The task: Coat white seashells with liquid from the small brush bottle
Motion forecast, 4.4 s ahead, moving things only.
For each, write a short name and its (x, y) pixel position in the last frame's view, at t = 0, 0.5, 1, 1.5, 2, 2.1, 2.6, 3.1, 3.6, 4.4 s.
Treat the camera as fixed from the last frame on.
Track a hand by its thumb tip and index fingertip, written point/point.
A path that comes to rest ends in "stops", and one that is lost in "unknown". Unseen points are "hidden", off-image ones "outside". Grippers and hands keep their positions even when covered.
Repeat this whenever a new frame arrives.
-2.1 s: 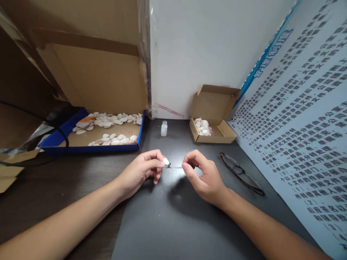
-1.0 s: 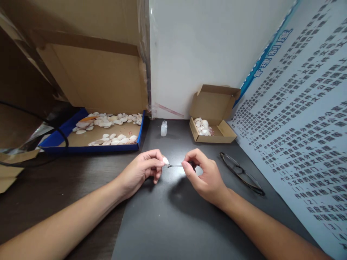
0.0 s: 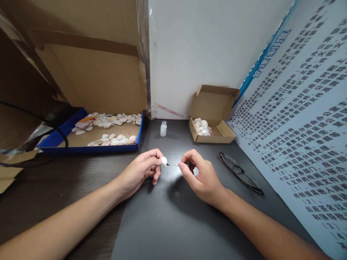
small white seashell: (164, 161) (163, 165) (161, 166) (163, 167) (162, 167) (163, 168) (163, 168) (166, 167) (166, 162) (165, 161)

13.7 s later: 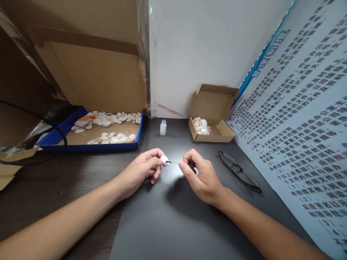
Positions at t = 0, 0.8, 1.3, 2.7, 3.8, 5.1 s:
black bottle cap with brush: (181, 164) (180, 165) (180, 162) (180, 163) (181, 161) (183, 129)
right hand: (180, 164)/(185, 169) (180, 164)/(184, 168) (179, 163)/(178, 166) (180, 165)/(180, 166) (181, 163)/(182, 165) (182, 131)/(181, 133)

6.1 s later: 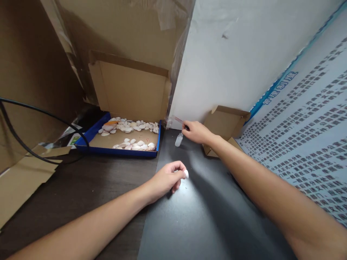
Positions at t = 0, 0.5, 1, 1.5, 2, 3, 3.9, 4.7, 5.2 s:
black bottle cap with brush: (185, 129) (185, 132) (185, 132) (185, 132) (185, 131) (196, 128) (202, 170) (201, 174) (200, 174)
right hand: (184, 131)/(185, 132) (184, 137)/(184, 132) (185, 137)/(184, 132) (184, 137)/(184, 133) (183, 136)/(184, 133) (193, 135)/(195, 131) (200, 173)/(201, 172) (199, 175)/(202, 177) (198, 176)/(201, 178)

